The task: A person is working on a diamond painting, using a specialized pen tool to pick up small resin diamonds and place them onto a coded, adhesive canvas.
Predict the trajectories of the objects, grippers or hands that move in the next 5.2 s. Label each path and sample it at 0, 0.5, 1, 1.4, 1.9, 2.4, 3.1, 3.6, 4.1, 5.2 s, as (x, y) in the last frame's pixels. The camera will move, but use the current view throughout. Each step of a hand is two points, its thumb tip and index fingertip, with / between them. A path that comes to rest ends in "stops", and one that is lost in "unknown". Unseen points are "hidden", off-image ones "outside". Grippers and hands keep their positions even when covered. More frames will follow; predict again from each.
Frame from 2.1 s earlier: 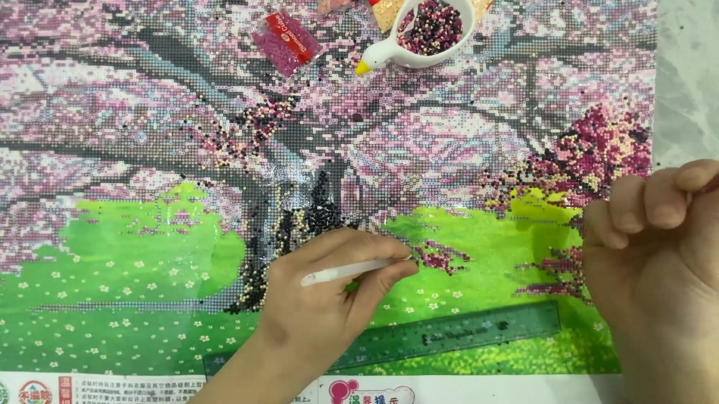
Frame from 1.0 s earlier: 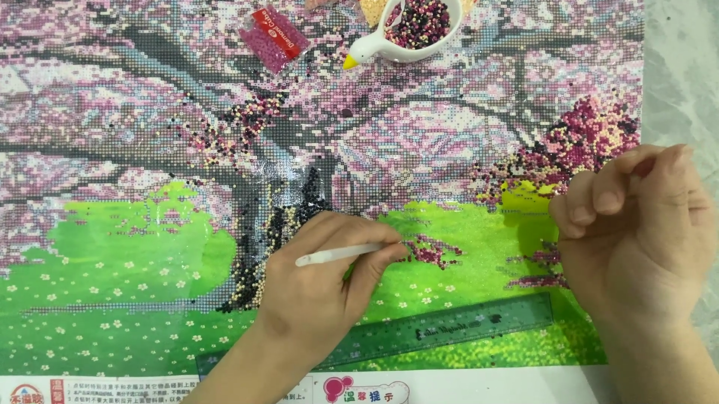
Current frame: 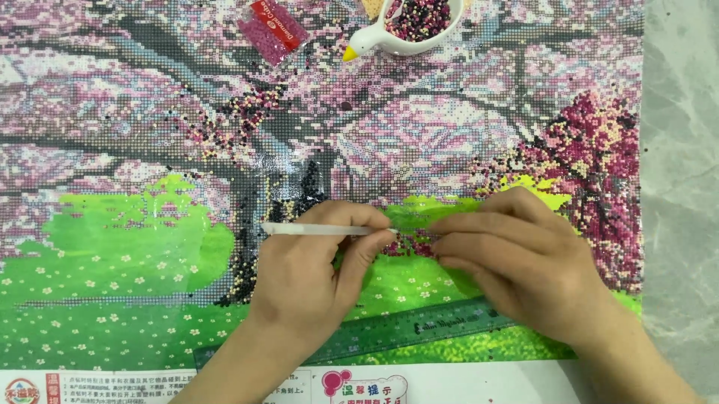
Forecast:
white diamond painting pen: (331, 230) (343, 228) (344, 226) (313, 281) (318, 301) outside (459, 364) (459, 364) (384, 321) (275, 293)
left hand: (385, 234)/(383, 223) (389, 231)/(385, 223) (388, 232)/(386, 228) (397, 289)/(402, 273) (406, 321)/(411, 302) outside (501, 376)/(502, 365) (504, 382)/(503, 370) (460, 355)/(460, 340) (357, 307)/(371, 284)
right hand: (446, 261)/(435, 245) (420, 270)/(419, 259) (426, 268)/(420, 262) (459, 281)/(458, 263) (454, 307)/(458, 270) (513, 233)/(500, 213) (576, 231)/(530, 243) (561, 222)/(526, 219) (488, 285)/(495, 278) (433, 279)/(474, 292)

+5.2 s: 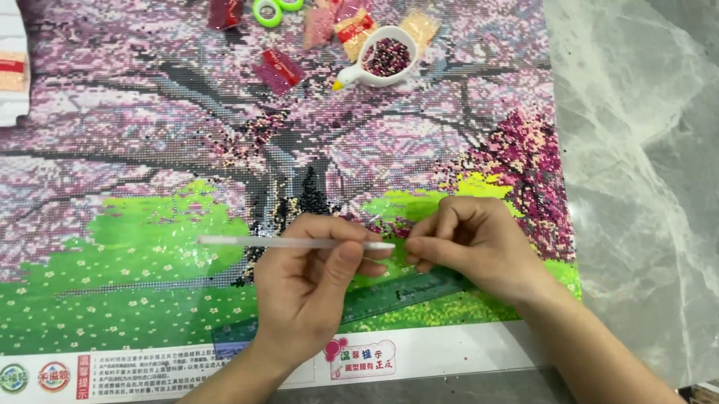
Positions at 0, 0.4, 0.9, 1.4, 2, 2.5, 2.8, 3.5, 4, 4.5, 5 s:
white diamond painting pen: (297, 242) (323, 246) (341, 264) (337, 262) (338, 257) (319, 223) (316, 223) (345, 232) (348, 232) (348, 231) (341, 228)
left hand: (355, 247)/(364, 238) (383, 255)/(385, 251) (391, 262)/(392, 256) (389, 259)/(389, 253) (389, 258)/(391, 252) (371, 237)/(376, 235) (368, 220)/(366, 216) (387, 225)/(385, 221) stops
right hand: (411, 248)/(443, 254) (417, 258)/(447, 264) (415, 253)/(440, 264) (418, 255)/(444, 263) (420, 254)/(448, 264) (473, 211)/(480, 230) (493, 212)/(480, 215) (469, 223)/(463, 200) (466, 221)/(461, 199) (461, 218)/(454, 199) (462, 216)/(455, 197)

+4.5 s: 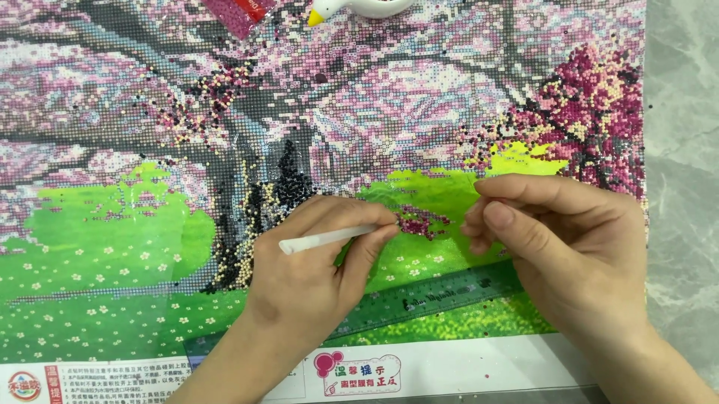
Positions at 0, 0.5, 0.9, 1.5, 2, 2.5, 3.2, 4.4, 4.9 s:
white diamond painting pen: (337, 235) (328, 232) (312, 219) (334, 228) (332, 221) (336, 217) (319, 255) (293, 301) (412, 364)
left hand: (390, 228)/(389, 221) (387, 226)/(386, 219) (376, 215)/(375, 211) (381, 219)/(383, 212) (379, 220)/(381, 210) (379, 219)/(378, 209) (395, 239)/(394, 232) (404, 309)/(409, 293) (491, 373)/(491, 360)
right hand: (494, 214)/(484, 186) (496, 212)/(486, 183) (441, 239)/(427, 232) (432, 250)/(424, 240) (428, 251)/(421, 246) (427, 249)/(420, 245) (473, 213)/(467, 205) (452, 285)/(444, 236) (542, 169)/(557, 124)

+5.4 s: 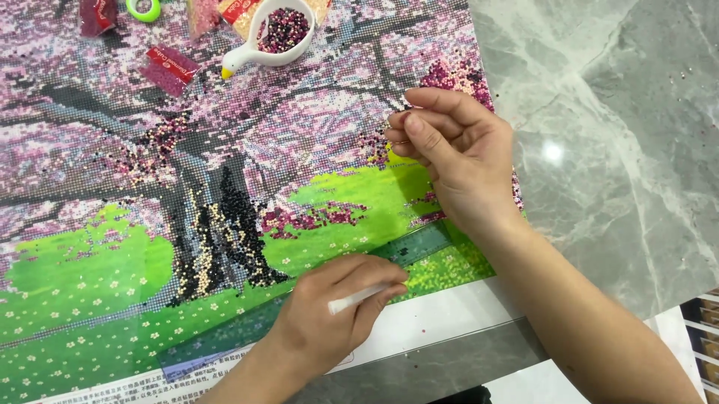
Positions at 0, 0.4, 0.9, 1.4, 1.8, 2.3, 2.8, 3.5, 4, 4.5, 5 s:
white diamond painting pen: (364, 294) (368, 297) (370, 293) (303, 253) (206, 204) (258, 186) (263, 187) (276, 191) (284, 196) stops
left hand: (400, 287)/(403, 281) (402, 291)/(408, 279) (403, 287)/(405, 278) (357, 272)/(365, 265) (282, 217)/(292, 207) (300, 192)/(304, 185) (298, 192)/(303, 187) (303, 200)/(307, 195) (309, 198)/(312, 194) stops
right hand: (411, 124)/(410, 97) (401, 129)/(400, 105) (399, 131)/(400, 107) (413, 127)/(409, 104) (400, 142)/(399, 123) (412, 146)/(408, 145) (335, 234)/(335, 229) (329, 233)/(337, 224) (334, 226)/(343, 212) (335, 223)/(341, 210) (331, 230)/(335, 213)

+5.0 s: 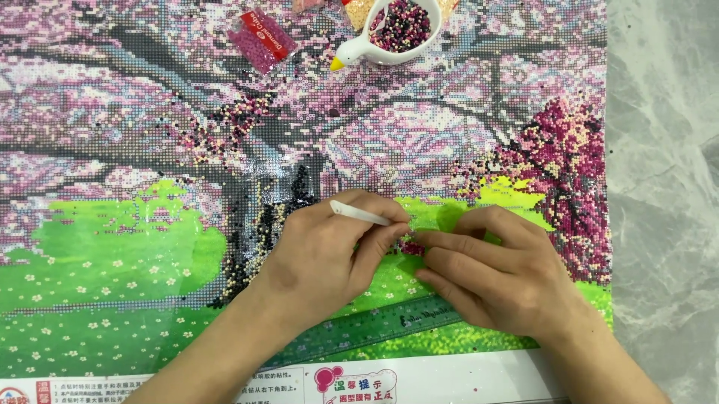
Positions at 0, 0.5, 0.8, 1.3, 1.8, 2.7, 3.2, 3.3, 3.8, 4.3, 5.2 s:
white diamond painting pen: (368, 218) (369, 212) (373, 223) (375, 224) (374, 225) (378, 211) (372, 207) (375, 207) (371, 204) (419, 232) (391, 220)
right hand: (416, 270)/(423, 251) (412, 271)/(418, 256) (415, 273)/(419, 251) (416, 272)/(422, 254) (415, 273)/(421, 254) (416, 272)/(421, 253) (413, 278)/(423, 268) (413, 276)/(424, 269) (413, 278)/(421, 268) (415, 277)/(427, 267) (422, 281)/(429, 270)

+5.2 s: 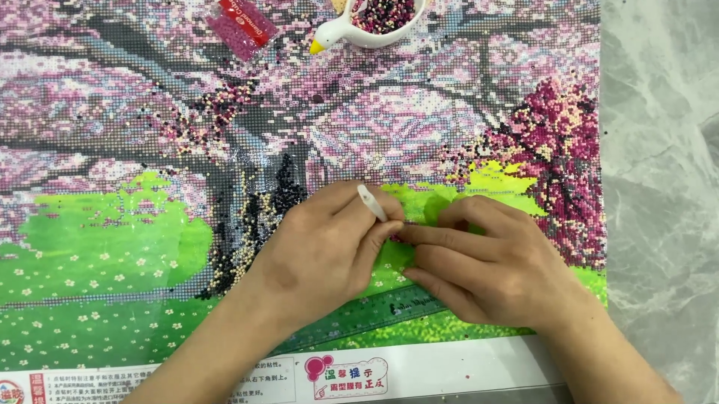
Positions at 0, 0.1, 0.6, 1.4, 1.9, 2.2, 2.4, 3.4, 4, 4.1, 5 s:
white diamond painting pen: (375, 208) (377, 210) (392, 226) (359, 187) (375, 192) (372, 191) (375, 193) (378, 171) stops
left hand: (394, 221)/(395, 220) (396, 222)/(395, 219) (387, 223)/(398, 221) (393, 216)/(397, 208) (404, 213)/(405, 205) (400, 211)/(399, 206) (400, 212)/(401, 204) (397, 205)/(394, 205) stops
right hand: (408, 268)/(416, 257) (407, 270)/(415, 257) (415, 260)/(424, 243) (438, 226)/(451, 220) (436, 213)/(439, 208) (446, 213)/(435, 212) (445, 215)/(422, 215) (438, 211)/(406, 213) (441, 207)/(406, 219) (437, 209)/(407, 219) (435, 210)/(410, 219)

